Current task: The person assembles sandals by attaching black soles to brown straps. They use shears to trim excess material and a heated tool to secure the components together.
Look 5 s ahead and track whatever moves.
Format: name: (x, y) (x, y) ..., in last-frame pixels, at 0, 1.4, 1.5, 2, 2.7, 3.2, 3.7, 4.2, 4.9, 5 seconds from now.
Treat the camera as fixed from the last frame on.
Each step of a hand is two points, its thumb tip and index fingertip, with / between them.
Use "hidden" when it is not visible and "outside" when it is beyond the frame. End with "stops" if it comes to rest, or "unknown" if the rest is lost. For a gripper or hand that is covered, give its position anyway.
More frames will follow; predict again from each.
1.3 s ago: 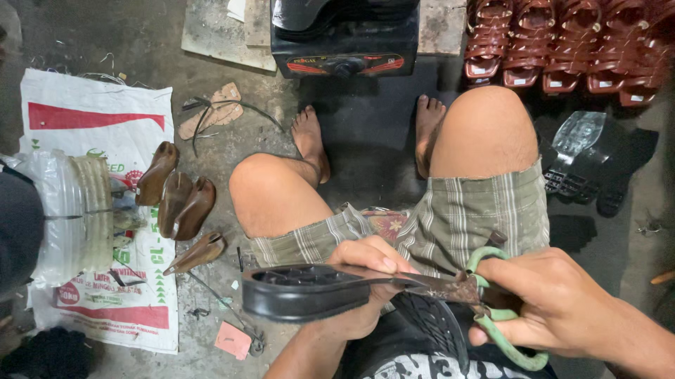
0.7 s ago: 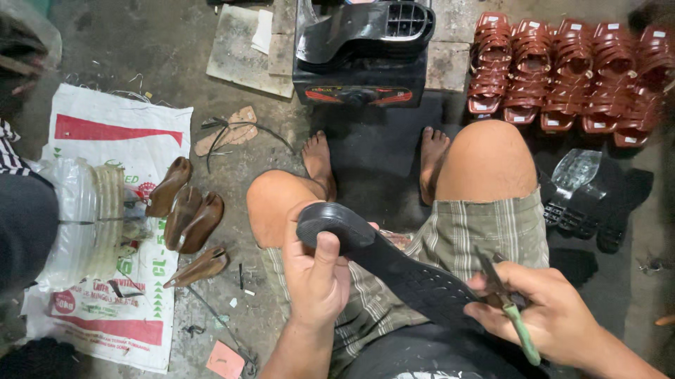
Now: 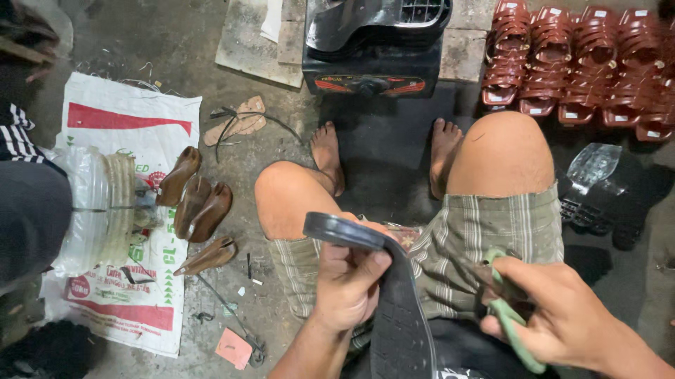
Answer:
black rubber sole: (392, 279) (397, 277) (403, 283) (410, 301) (416, 302) (412, 305) (409, 298) (415, 300) (296, 252) (294, 250)
green-handled shears: (496, 295) (485, 273) (483, 279) (497, 293) (533, 290) (522, 291) (544, 282) (529, 289) (547, 291) (546, 293)
left hand: (388, 254)/(368, 228) (409, 295)/(399, 257) (418, 303)/(407, 266) (424, 315)/(423, 283) (408, 315)/(430, 283) (410, 324)/(433, 286) (415, 316)/(428, 211) (401, 281)/(433, 201) (401, 280)/(440, 204) (403, 281)/(442, 207)
right hand: (478, 320)/(481, 275) (476, 312)/(483, 249) (479, 313)/(486, 252) (514, 324)/(512, 256) (543, 319)/(547, 246) (552, 325)/(541, 264) (558, 313)/(553, 246) (564, 327)/(548, 261) (569, 318)/(550, 248) (560, 321)/(555, 259)

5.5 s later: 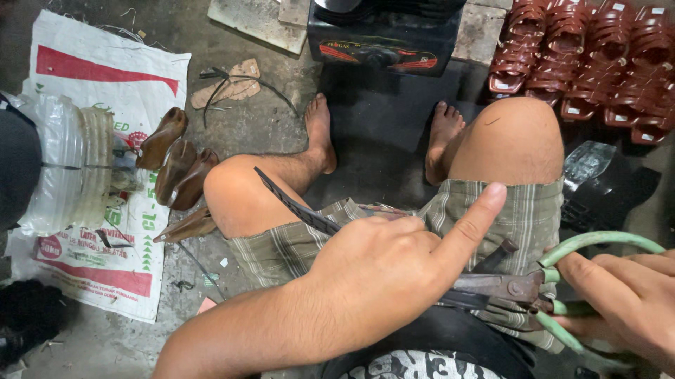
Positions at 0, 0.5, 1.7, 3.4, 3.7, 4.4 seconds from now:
black rubber sole: (314, 219) (389, 172) outside hidden (565, 104) (557, 176)
green-handled shears: (536, 288) (553, 62) (531, 15) stops
left hand: (431, 269)/(493, 179) (353, 174)/(343, 142) outside unknown
right hand: (562, 316)/(563, 259) (551, 84)/(561, 74) (461, 1)/outside unknown

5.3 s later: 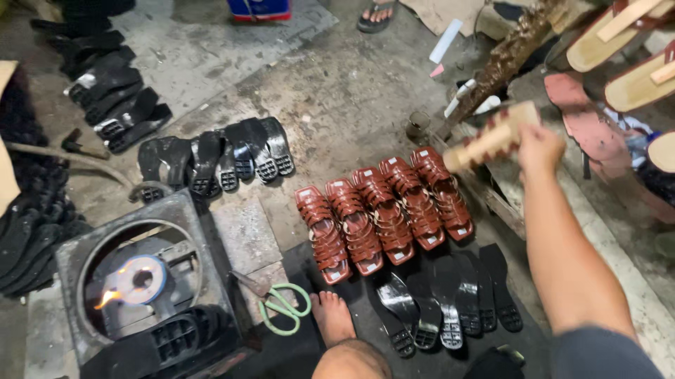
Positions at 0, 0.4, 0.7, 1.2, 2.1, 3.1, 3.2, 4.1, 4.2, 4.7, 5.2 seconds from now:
brown strappy sandal upper: (491, 138) outside outside outside outside outside outside outside outside outside outside
left hand: (255, 338)/(237, 330) outside/(295, 329) outside outside outside outside outside outside outside outside outside
right hand: (516, 124)/(518, 123) outside outside (150, 357)/(137, 339) (198, 276)/(189, 264) outside outside outside outside outside outside

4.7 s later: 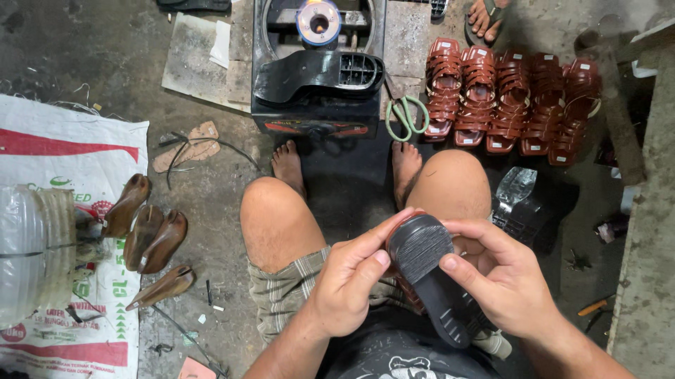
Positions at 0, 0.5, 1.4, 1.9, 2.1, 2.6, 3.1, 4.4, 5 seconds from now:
black rubber sole: (435, 278) (428, 279) (427, 295) (444, 222) (450, 197) (431, 227) (417, 255) (409, 295) (411, 286)
brown strappy sandal upper: (409, 290) (393, 232) hidden hidden (424, 172) (400, 219) (388, 235) (395, 270) (406, 263)
left hand: (381, 255)/(408, 213) (403, 266)/(405, 220) (413, 260)/(400, 227) unknown
right hand: (447, 262)/(438, 227) (441, 271)/(430, 227) (431, 271)/(420, 228) unknown

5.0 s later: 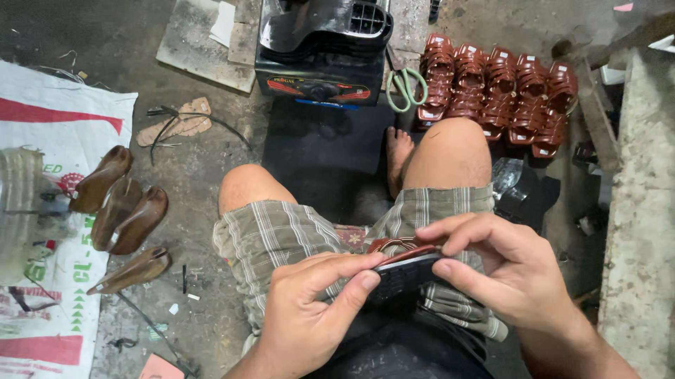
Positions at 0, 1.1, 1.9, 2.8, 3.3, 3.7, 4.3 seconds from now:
black rubber sole: (406, 276) (400, 213) (420, 215) (436, 227) (464, 266) (390, 246) (376, 246)
brown strappy sandal upper: (401, 252) (388, 230) (417, 224) (418, 235) (433, 242) (396, 260) (386, 252)
left hand: (371, 279)/(377, 258) (371, 234)/(357, 205) (416, 227)/(409, 216) (454, 256)/(447, 221) (461, 346)/(442, 285) (384, 293)/(355, 251) (385, 258)/(367, 234)
right hand: (439, 270)/(442, 254) (434, 239)/(435, 209) (442, 234)/(441, 210) (501, 259)/(480, 229) (483, 344)/(477, 291) (419, 274)/(411, 233) (394, 256)/(392, 237)

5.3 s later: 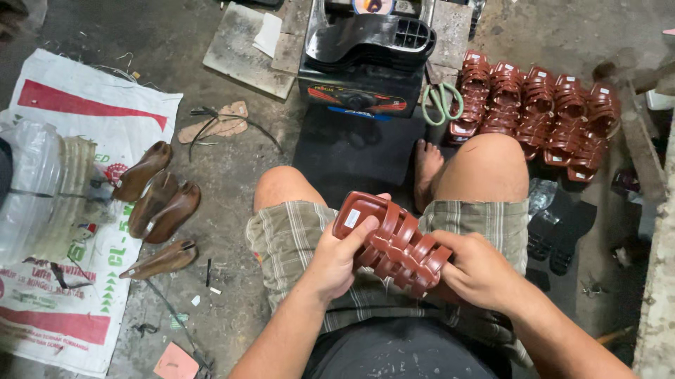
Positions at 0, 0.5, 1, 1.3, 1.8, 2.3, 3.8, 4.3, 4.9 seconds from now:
black rubber sole: hidden hidden (447, 235) (382, 40) (345, 204) (371, 254) (378, 255) (380, 256) (374, 255)
brown strappy sandal upper: (395, 247) (397, 245) (389, 158) outside (327, 204) (357, 256) (362, 258) (364, 259) (359, 256)
black T-shaped hammer tool: (484, 295) (484, 295) (484, 295) (484, 295) (484, 295) (493, 259) (437, 271) (437, 259) (433, 259)
left hand: (365, 221)/(379, 201) (365, 214)/(382, 197) (298, 144)/(324, 119) (363, 140)/(348, 115) (324, 191)/(296, 148) (369, 281)/(343, 202) (380, 295)/(365, 212) (382, 288)/(367, 210) (374, 287)/(342, 193)
right hand: (431, 259)/(419, 252) (441, 255)/(447, 249) (461, 202)/(435, 190) (398, 19)/(385, 34) (418, 284)/(405, 236) (479, 278)/(475, 237) (410, 302)/(400, 292) (410, 292)/(400, 284) (399, 286)/(395, 276)

